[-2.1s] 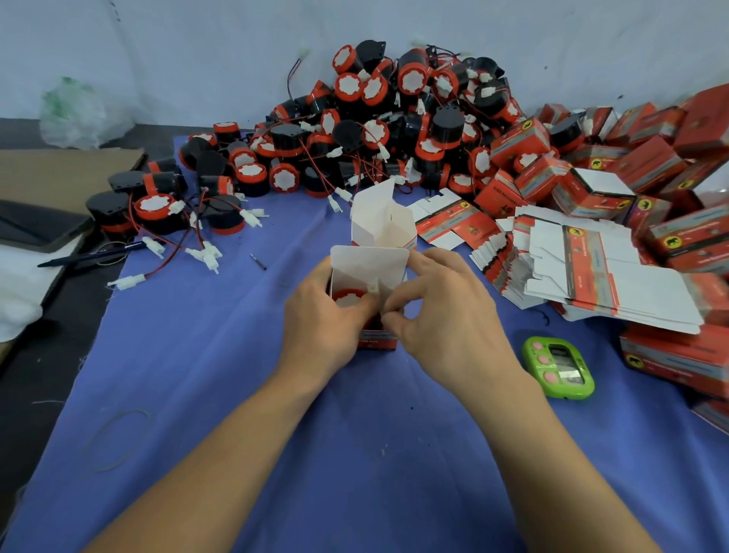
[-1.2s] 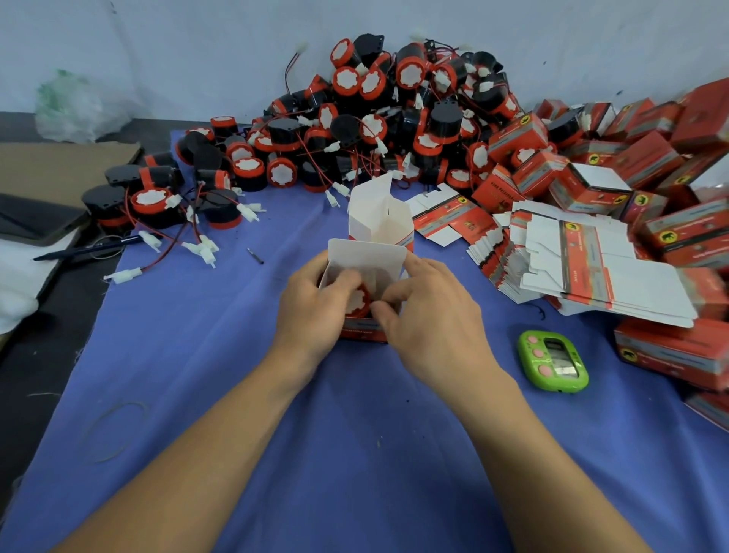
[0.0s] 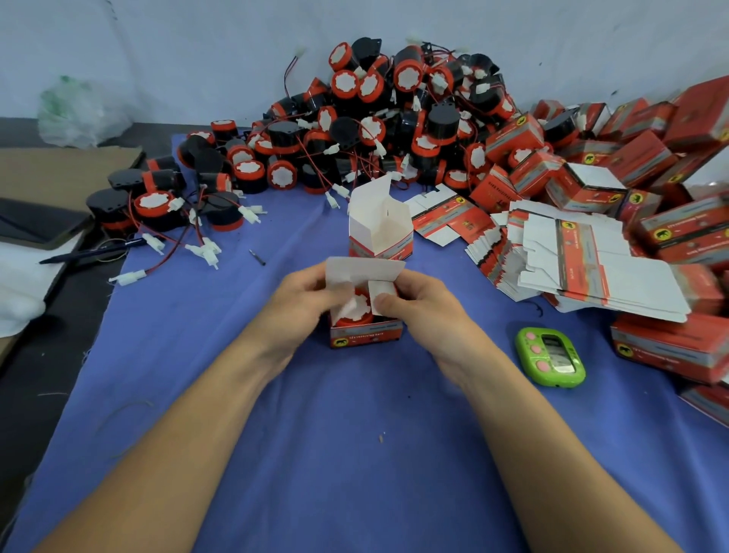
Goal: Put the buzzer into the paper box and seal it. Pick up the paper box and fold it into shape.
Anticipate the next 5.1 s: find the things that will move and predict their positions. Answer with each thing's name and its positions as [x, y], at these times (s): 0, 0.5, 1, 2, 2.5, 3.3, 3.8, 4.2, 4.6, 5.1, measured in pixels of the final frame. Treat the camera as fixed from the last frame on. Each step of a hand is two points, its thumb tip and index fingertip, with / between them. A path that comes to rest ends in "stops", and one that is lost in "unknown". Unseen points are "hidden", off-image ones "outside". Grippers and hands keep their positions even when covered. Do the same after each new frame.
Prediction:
red paper box: [366, 310] [371, 316] [372, 315] [369, 325] [372, 324] [418, 274] hidden hidden hidden hidden
red and white folding paper box: [448, 216] [448, 216] [448, 216] [448, 216] [448, 216] [448, 216] [448, 216] [438, 203] [449, 173] [379, 320]
left hand: [350, 287]/[368, 274] [364, 290]/[355, 293] [350, 291]/[372, 280] [357, 325]/[369, 293] [349, 300]/[364, 295] [308, 268]/[324, 258] [307, 272]/[318, 260] [309, 274]/[318, 259] [323, 269]/[333, 260] [326, 291]/[346, 293]
right hand: [374, 298]/[359, 280] [385, 304]/[370, 285] [378, 298]/[370, 284] [383, 321]/[365, 291] [388, 305]/[364, 297] [427, 289]/[445, 262] [443, 234]/[449, 201] [443, 233]/[442, 236] [519, 215]/[490, 218] [418, 279]/[414, 270]

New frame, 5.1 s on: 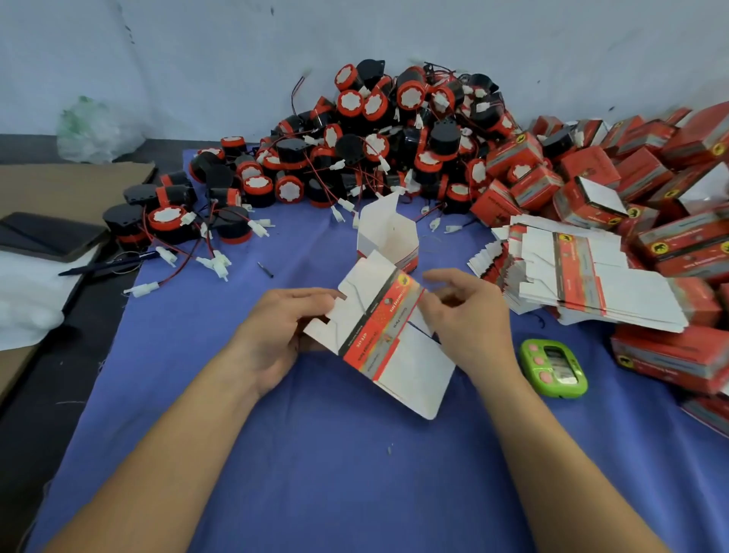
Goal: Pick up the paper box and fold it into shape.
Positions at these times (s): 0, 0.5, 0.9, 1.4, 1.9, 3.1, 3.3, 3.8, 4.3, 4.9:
red and white folding paper box: [384, 331] [382, 302] [397, 289] [375, 309] [381, 302] [358, 321] [378, 312] [379, 324] [375, 320] [395, 314]
left hand: [332, 302]/[351, 305] [347, 307]/[365, 296] [349, 336]/[368, 293] [343, 323]/[334, 245] [350, 299]/[370, 272] [348, 309]/[343, 248] [387, 326]/[377, 262] [360, 315]/[387, 288] [366, 322]/[384, 305] [365, 301]/[375, 279]
right hand: [421, 291]/[417, 282] [347, 332]/[362, 299] [356, 327]/[365, 296] [368, 339]/[373, 311] [408, 295]/[420, 284] [373, 317]/[360, 300] [390, 313]/[404, 259] [393, 309]/[371, 302] [383, 345]/[403, 316] [404, 291]/[413, 306]

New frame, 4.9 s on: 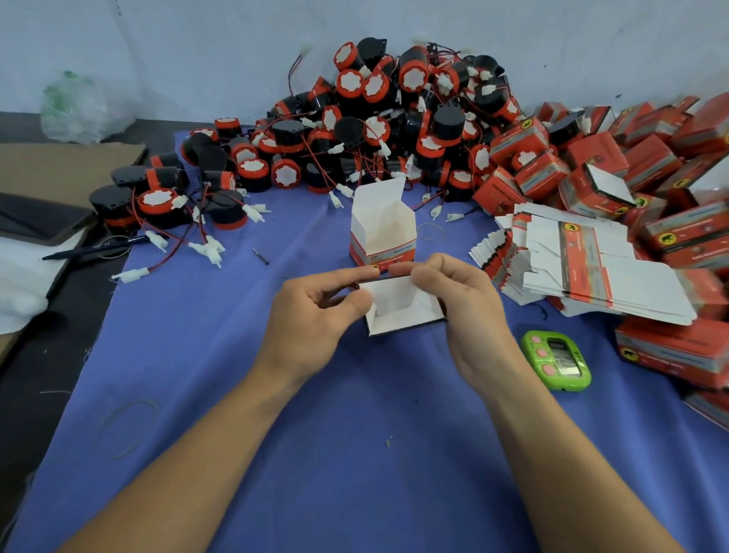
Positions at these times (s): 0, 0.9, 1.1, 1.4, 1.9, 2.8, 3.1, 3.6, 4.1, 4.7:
red and white folding paper box: [400, 303] [364, 314] [361, 316] [382, 315] [365, 311] [363, 290] [350, 290] [347, 293] [352, 289] [353, 284]
left hand: [365, 290]/[376, 268] [361, 289]/[359, 283] [358, 288]/[357, 286] [369, 281]/[377, 277] [365, 298]/[375, 268] [346, 298]/[344, 239] [341, 307]/[336, 240] [337, 304]/[328, 234] [355, 294]/[332, 224] [355, 342]/[380, 273]
right hand: [406, 280]/[416, 296] [396, 305]/[365, 259] [393, 305]/[361, 260] [408, 288]/[376, 261] [384, 291]/[368, 248] [364, 321]/[377, 249] [359, 314]/[370, 248] [370, 325]/[352, 313] [369, 313]/[355, 301] [382, 295]/[373, 282]

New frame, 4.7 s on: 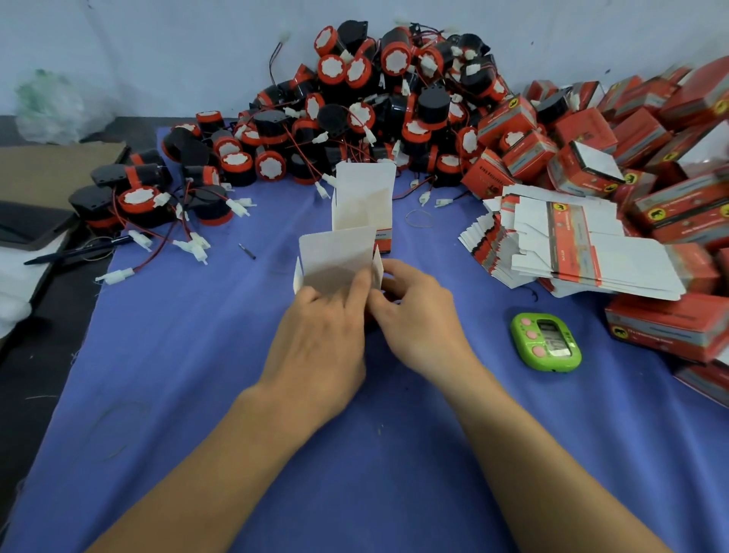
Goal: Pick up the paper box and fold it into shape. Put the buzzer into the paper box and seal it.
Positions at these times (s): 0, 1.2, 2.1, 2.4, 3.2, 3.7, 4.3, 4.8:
red and white folding paper box: [338, 274] [222, 248] [253, 250] [291, 258] [335, 274] [345, 259] [344, 279] [342, 277]
open red and white paper box: [363, 203] [363, 203] [363, 203] [412, 216] [425, 207] stops
red and black buzzer: [142, 205] [142, 205] [285, 147] [377, 108] [411, 226] [318, 284] [339, 282] [340, 282]
red and black buzzer: [210, 204] [210, 204] [203, 204] [341, 224] [363, 221] stops
left hand: [343, 332]/[365, 261] [228, 281]/[205, 245] [244, 288]/[250, 231] [277, 300]/[294, 239] [319, 314]/[338, 258] [338, 305]/[348, 270] [327, 322]/[342, 271] [333, 321]/[342, 268]
right hand: [368, 284]/[359, 271] [271, 199]/[260, 176] [232, 170]/[255, 123] [380, 113]/[416, 93] [399, 260]/[411, 205] [351, 302]/[329, 268] [378, 279]/[377, 296] [367, 288]/[365, 285]

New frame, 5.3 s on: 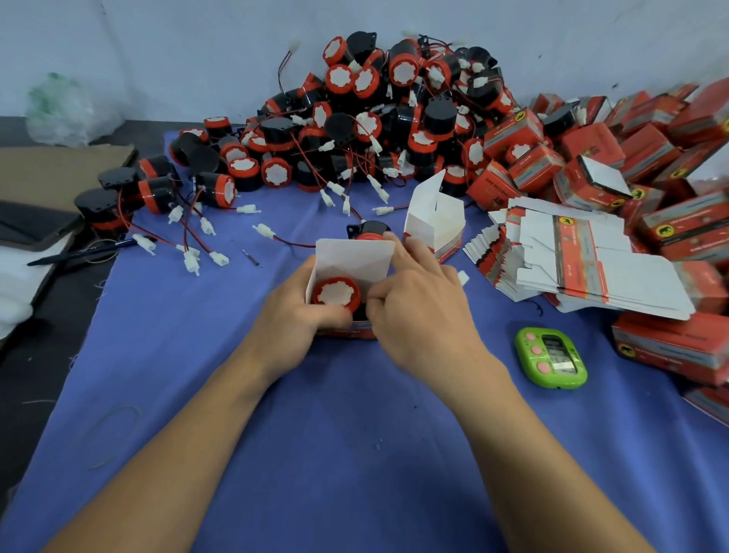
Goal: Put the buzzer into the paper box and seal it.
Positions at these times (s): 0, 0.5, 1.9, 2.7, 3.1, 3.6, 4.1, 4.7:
red and white folding paper box: [350, 295] [338, 292] [337, 294] [357, 297] [364, 296] [355, 300] stops
left hand: [347, 319]/[354, 271] [343, 286]/[328, 268] [360, 288]/[328, 276] [350, 315]/[356, 271] [328, 276]/[351, 268] [346, 290]/[353, 266] [365, 299]/[355, 263] [352, 310]/[354, 263]
right hand: [375, 294]/[371, 318] [395, 273]/[401, 289] [377, 288]/[374, 289] [377, 278]/[394, 220] [382, 289]/[380, 282] [380, 281]/[363, 273] [362, 286]/[359, 274] [370, 295]/[355, 278]

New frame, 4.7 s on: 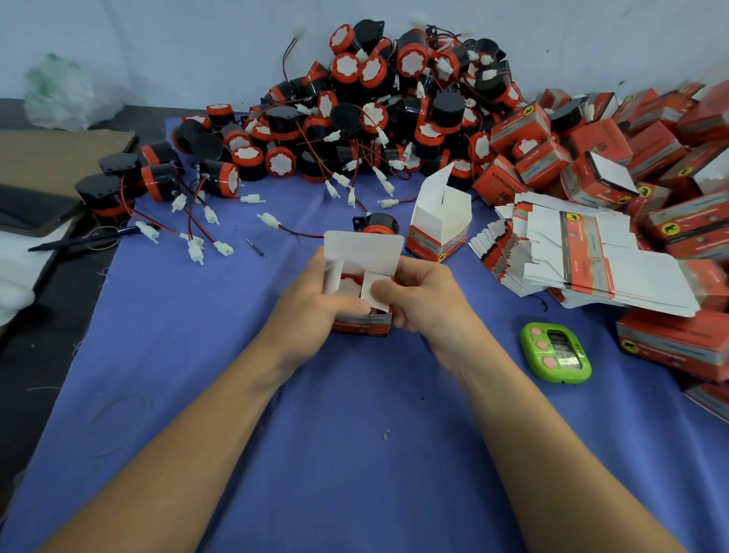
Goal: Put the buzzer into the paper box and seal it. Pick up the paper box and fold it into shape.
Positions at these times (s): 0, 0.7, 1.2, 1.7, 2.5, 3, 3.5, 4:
red and white folding paper box: [362, 290] [360, 308] [363, 309] [362, 312] [361, 313] [365, 314] outside hidden
flat red and white paper box: [606, 260] [606, 260] [606, 260] [606, 260] [606, 260] [606, 260] [606, 260] [617, 249]
left hand: [361, 302]/[362, 254] [320, 304]/[362, 286] [368, 322]/[372, 284] [354, 301]/[366, 283] [350, 304]/[368, 288] [361, 306]/[373, 270] [405, 299]/[429, 289] [436, 301]/[466, 296]
right hand: [378, 287]/[363, 269] [389, 310]/[366, 297] [382, 314]/[368, 297] [376, 319]/[370, 299] [385, 303]/[370, 296] [360, 349]/[367, 284] outside/[667, 157] [576, 283]/[562, 257]

